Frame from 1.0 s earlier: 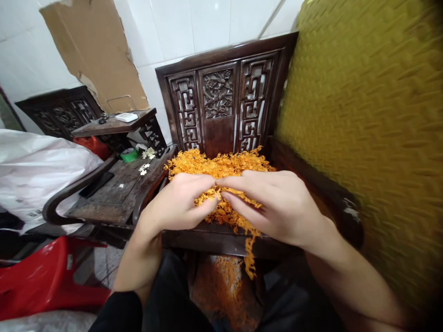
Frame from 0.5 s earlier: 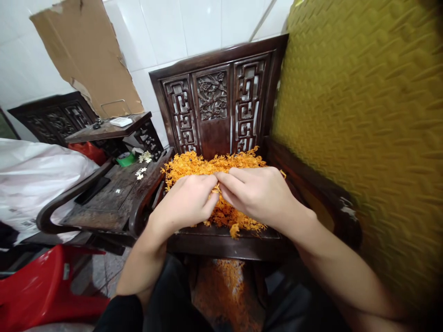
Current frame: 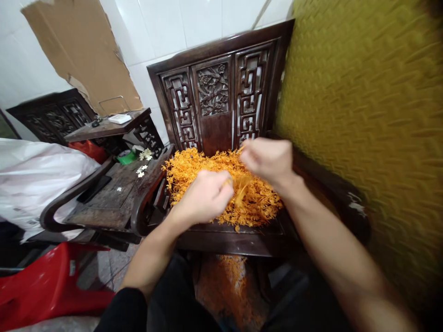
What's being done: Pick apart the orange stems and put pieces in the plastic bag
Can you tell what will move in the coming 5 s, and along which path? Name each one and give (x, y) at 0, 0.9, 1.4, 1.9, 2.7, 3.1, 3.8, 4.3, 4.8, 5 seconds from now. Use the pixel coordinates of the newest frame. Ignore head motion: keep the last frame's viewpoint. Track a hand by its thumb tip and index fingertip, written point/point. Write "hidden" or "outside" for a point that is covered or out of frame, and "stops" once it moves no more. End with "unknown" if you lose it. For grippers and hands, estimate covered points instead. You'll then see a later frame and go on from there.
orange branching plastic flower stem: (239, 181) (264, 168) (264, 149) (234, 171) (232, 151) (228, 169) (230, 159) (226, 164) (264, 136) (250, 132)
handful of small orange flower pieces: hidden hidden hidden hidden (187, 157) hidden hidden hidden (223, 182) (205, 157)
left hand: (227, 182)/(220, 196) (237, 164)/(235, 166) (242, 175)/(238, 167) (226, 166)/(223, 165) (209, 155)/(203, 157) (241, 177)/(231, 156) (219, 159)/(219, 161) (227, 163)/(221, 174) (229, 170)/(229, 181) (216, 152)/(217, 160)
right hand: (256, 146)/(250, 154) (276, 135)/(252, 125) (277, 128)/(254, 114) (235, 167)/(233, 170) (236, 141)/(238, 151) (225, 155)/(229, 165) (223, 163)/(229, 160) (226, 149)/(230, 157) (256, 127)/(267, 139) (252, 135)/(259, 141)

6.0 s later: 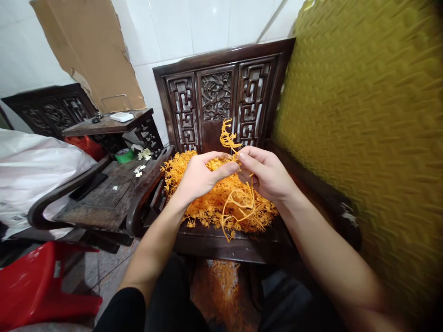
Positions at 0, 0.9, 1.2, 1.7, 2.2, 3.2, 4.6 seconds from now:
orange branching plastic flower stem: (237, 175) (256, 149) (252, 163) (249, 172) (230, 164) (237, 176) hidden
handful of small orange flower pieces: (215, 163) (234, 188) (200, 152) (203, 155) (205, 158) (221, 165) (145, 175)
left hand: (242, 163)/(233, 161) (240, 180)/(236, 187) (214, 153)/(214, 156) (221, 146)/(224, 154) (225, 157)/(222, 160) (235, 165)/(231, 166) (161, 169)/(148, 170)
right hand: (238, 153)/(241, 166) (251, 139)/(256, 147) (251, 144)/(257, 152) (243, 143)/(233, 157) (238, 146)/(234, 158) (237, 150)/(244, 157) unknown

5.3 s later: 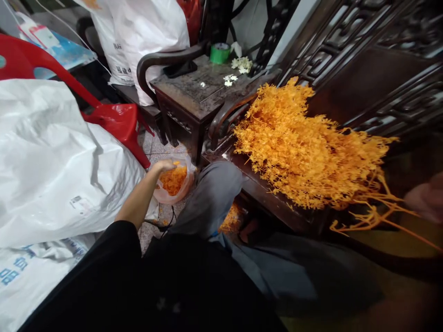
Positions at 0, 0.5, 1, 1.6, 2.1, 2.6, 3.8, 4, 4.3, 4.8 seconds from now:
orange branching plastic flower stem: hidden hidden (341, 162) outside outside (439, 81) (397, 107) (392, 111) (392, 110) (402, 104)
left hand: (183, 167)/(179, 164) (320, 141)/(321, 140) (307, 169)/(307, 172) (343, 146)/(389, 132) outside (401, 82)/(400, 81) (370, 100)/(385, 99) (366, 101)/(384, 99) (363, 102)/(378, 102) (363, 101)/(388, 91)

